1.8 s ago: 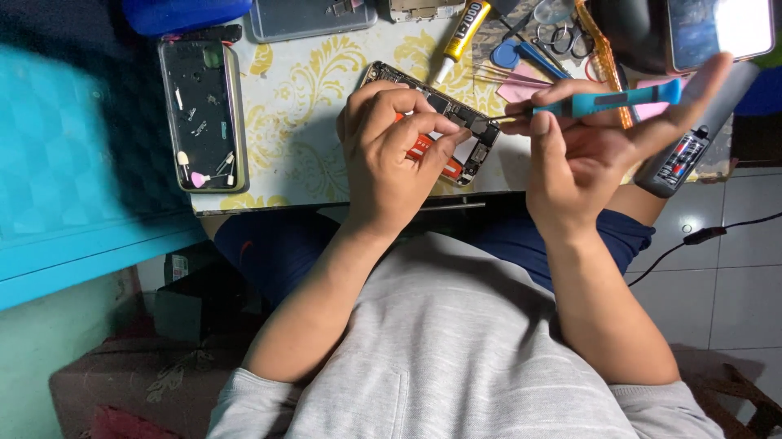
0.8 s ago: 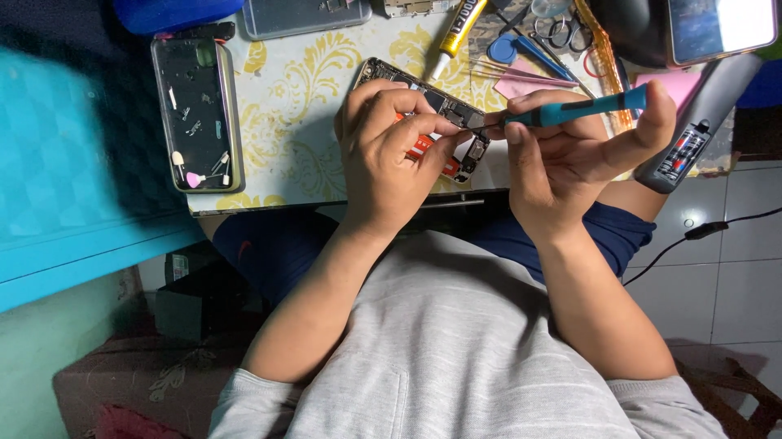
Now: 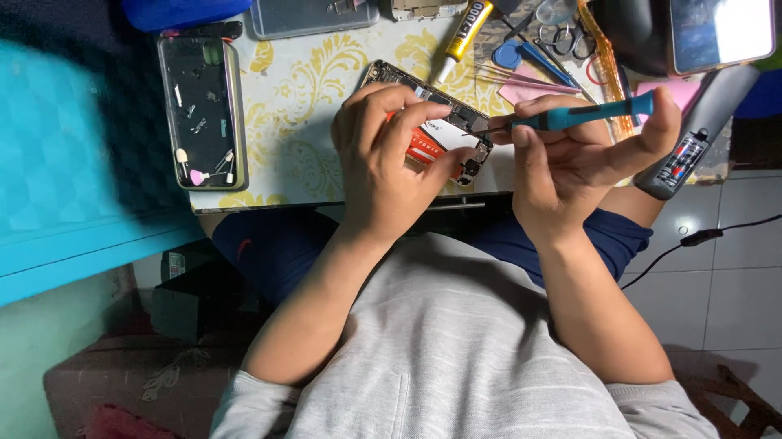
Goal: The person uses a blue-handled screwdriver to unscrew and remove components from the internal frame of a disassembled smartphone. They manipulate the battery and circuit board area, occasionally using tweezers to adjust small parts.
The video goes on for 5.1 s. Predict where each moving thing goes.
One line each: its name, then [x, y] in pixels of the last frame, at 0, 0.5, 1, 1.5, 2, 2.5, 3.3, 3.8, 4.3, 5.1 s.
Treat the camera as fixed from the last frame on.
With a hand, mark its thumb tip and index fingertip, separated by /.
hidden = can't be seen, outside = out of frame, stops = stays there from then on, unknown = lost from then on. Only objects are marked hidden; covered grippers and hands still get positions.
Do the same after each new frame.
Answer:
blue-handled screwdriver: [562, 117] [579, 92] [507, 72] [550, 98] [602, 124] [596, 116] [571, 117] [556, 118] [544, 115] [563, 110]
opened smartphone with orange and white battery: [425, 124] [417, 122] [399, 140] [407, 157] [429, 137] [452, 132] [444, 133] stops
left hand: [477, 146]/[442, 109] [416, 149]/[376, 125] [392, 177]/[353, 116] [385, 150]/[416, 123] [452, 184]/[473, 130] [488, 146]/[514, 120] [490, 149]/[508, 122] [482, 152]/[500, 132] [462, 146]/[495, 138] [454, 141]/[493, 136]
right hand: [528, 123]/[642, 101] [553, 97]/[677, 63] [494, 81]/[576, 34] [539, 103]/[609, 66] [577, 132]/[681, 110] [571, 128]/[664, 102] [549, 126]/[621, 103] [559, 122]/[590, 92] [556, 111]/[599, 64] [527, 112]/[552, 106]

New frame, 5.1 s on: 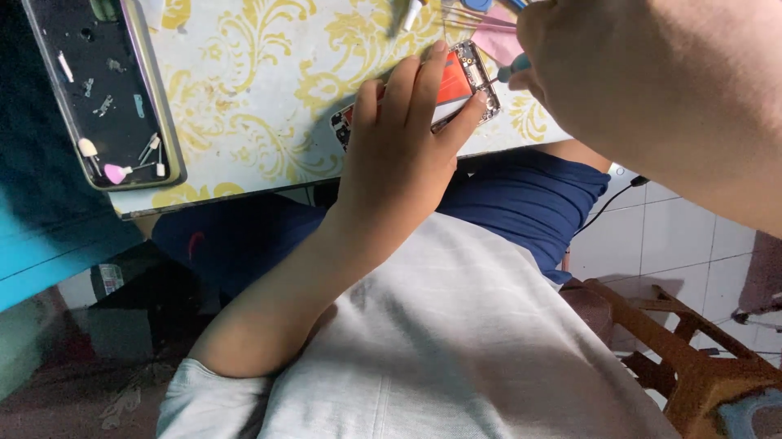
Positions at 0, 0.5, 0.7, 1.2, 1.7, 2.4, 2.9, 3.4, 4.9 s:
blue-handled screwdriver: [519, 66] [624, 45] [602, 96] [439, 116] [425, 141] [466, 140] [626, 100] [621, 17] [586, 33]
opened smartphone with orange and white battery: [418, 101] [368, 127] [345, 118] [347, 96] [350, 87] [354, 76] stops
left hand: [433, 107]/[479, 99] [414, 128]/[380, 80] [367, 92]/[309, 54] [285, 35]/outside outside outside outside [437, 28]/[403, 32] [455, 39]/[438, 52]
right hand: [484, 70]/[508, 62] [622, 62]/[642, 23] [580, 104]/[598, 77] [407, 159]/[443, 102] [388, 188]/[428, 112] [437, 133]/[465, 113] [666, 90]/[614, 83] [594, 16]/outside [575, 25]/outside

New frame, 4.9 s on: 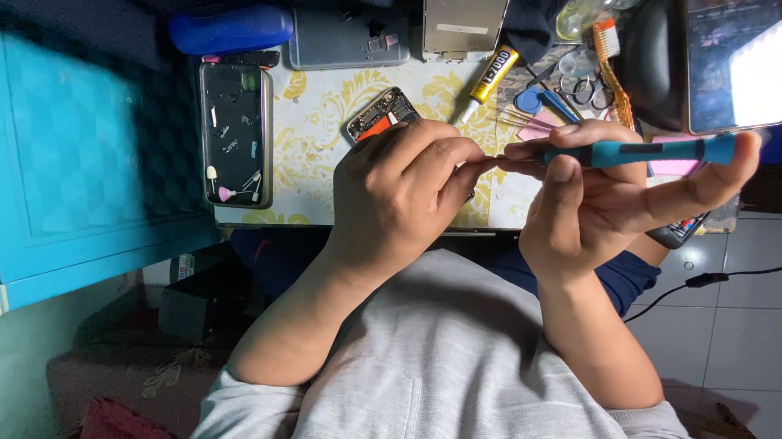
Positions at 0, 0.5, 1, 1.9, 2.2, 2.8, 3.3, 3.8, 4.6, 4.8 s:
blue-handled screwdriver: [611, 154] [618, 116] [660, 162] [571, 162] [542, 135] [518, 132] [502, 147] [500, 144] [496, 140] [494, 141]
opened smartphone with orange and white battery: [409, 152] [412, 156] [440, 167] [442, 165] [441, 164] [433, 161] [426, 162] stops
left hand: [488, 151]/[473, 159] [395, 196]/[403, 134] [459, 210]/[426, 169] [479, 205]/[479, 159] [477, 204]/[475, 167] [474, 199]/[470, 160] [463, 202]/[459, 165] [462, 200]/[453, 162] [461, 205]/[461, 166] [460, 203]/[463, 166]
right hand: [598, 148]/[719, 133] [606, 117]/[719, 98] [636, 157]/[765, 157] [548, 162]/[632, 153] [524, 145]/[596, 117] [510, 142]/[558, 117] [496, 149]/[508, 143] [499, 140]/[564, 132] [502, 170]/[534, 119] [487, 163]/[540, 134]

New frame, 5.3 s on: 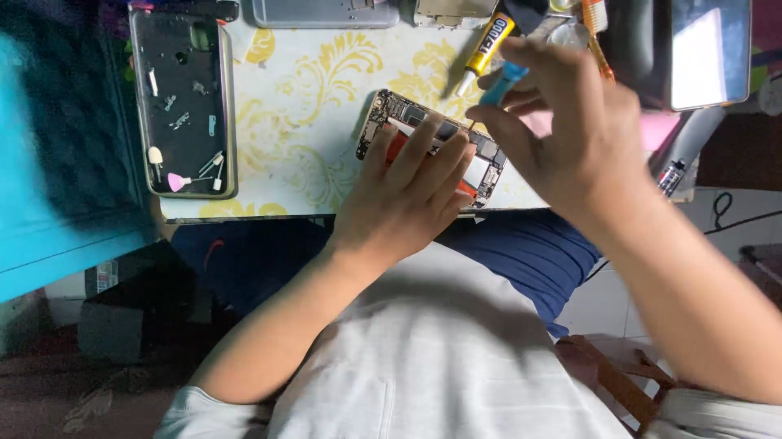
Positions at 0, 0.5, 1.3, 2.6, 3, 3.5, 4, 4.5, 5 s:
blue-handled screwdriver: [496, 91] [545, 105] [536, 111] [516, 117] [523, 110] [538, 113] [595, 167] [593, 172] [600, 160]
left hand: [474, 189]/[467, 149] [480, 192]/[475, 144] [482, 196]/[477, 148] [477, 196]/[471, 148] [477, 195]/[472, 148] [482, 197]/[474, 152] [370, 62]/[343, 10] [354, 40]/[358, 9] [350, 26]/[346, 7]
right hand: [475, 111]/[516, 51] [518, 120]/[604, 88] [508, 129]/[593, 94] [508, 118]/[550, 104] [492, 124]/[564, 89] [508, 120]/[551, 102] [606, 177]/[663, 172] [581, 173]/[648, 188] [565, 158]/[668, 165]

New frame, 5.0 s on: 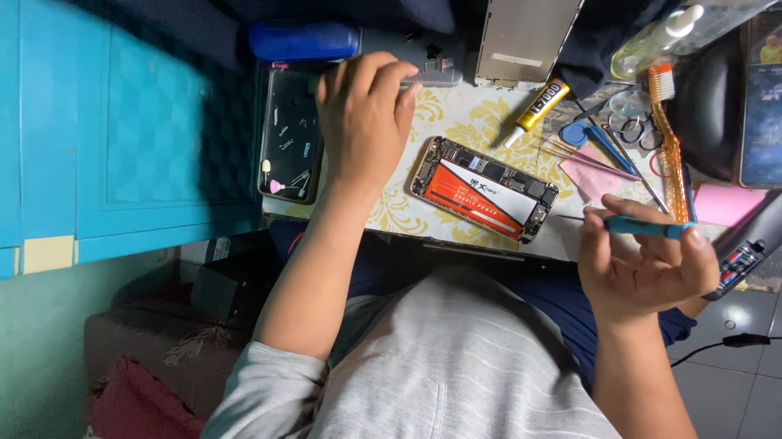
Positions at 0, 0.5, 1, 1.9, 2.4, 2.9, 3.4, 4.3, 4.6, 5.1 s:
blue-handled screwdriver: [624, 224] [690, 211] [686, 264] [666, 245] [655, 247] [658, 234] [654, 214] [559, 196] [556, 198] [550, 200]
left hand: [413, 86]/[411, 73] [467, 149]/[466, 146] [545, 219]/[537, 215] [544, 220]/[525, 207] [540, 216]/[517, 211] [543, 214]/[521, 208] [543, 216]/[523, 191] [501, 222]/[512, 184] [499, 221]/[511, 183] [499, 218]/[505, 188]
right hand: [597, 217]/[684, 239] [643, 212]/outside [627, 224]/[770, 239] [622, 216]/[762, 231] [624, 218]/[764, 236] [640, 217]/outside [634, 214]/[776, 232] [557, 199]/[595, 201] [558, 200]/[589, 206] [553, 200]/[584, 209]

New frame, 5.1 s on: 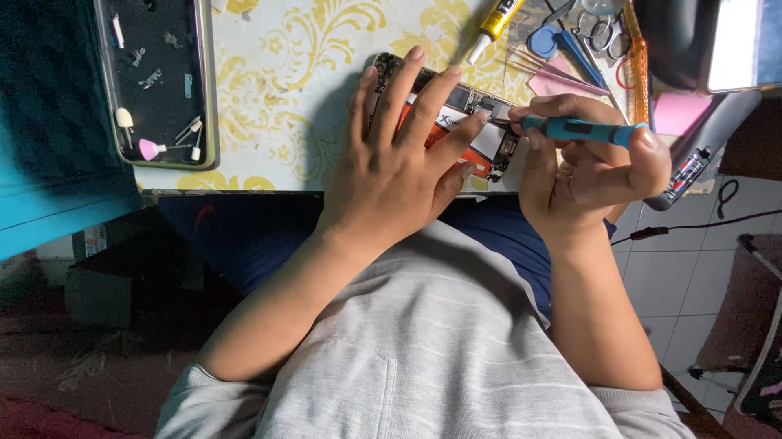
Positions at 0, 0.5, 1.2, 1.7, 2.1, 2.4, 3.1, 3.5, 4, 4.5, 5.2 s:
blue-handled screwdriver: [563, 128] [537, 114] [538, 104] [539, 94] [601, 71] [576, 95] [556, 86] stops
opened smartphone with orange and white battery: [442, 117] [437, 121] [440, 124] [445, 119] [446, 127] [457, 126] [459, 121] [454, 122] [462, 128] [459, 135] [437, 116]
left hand: [477, 156]/[480, 117] [454, 154]/[474, 126] [460, 156]/[473, 127] [458, 149]/[478, 120] [481, 174]/[461, 129] [483, 162]/[459, 124] [482, 164]/[454, 122] [483, 165]/[455, 119] [486, 169]/[484, 103] [462, 163]/[469, 106] [463, 197]/[455, 146]
right hand: [547, 127]/[624, 136] [515, 131]/[582, 101] [540, 115]/[602, 117] [589, 109]/[633, 79] [619, 89]/[617, 61] [603, 106]/[603, 94] [490, 127]/[493, 104] [476, 135]/[488, 100] [493, 146]/[504, 83] [502, 178]/[539, 143] [472, 221]/[492, 172]

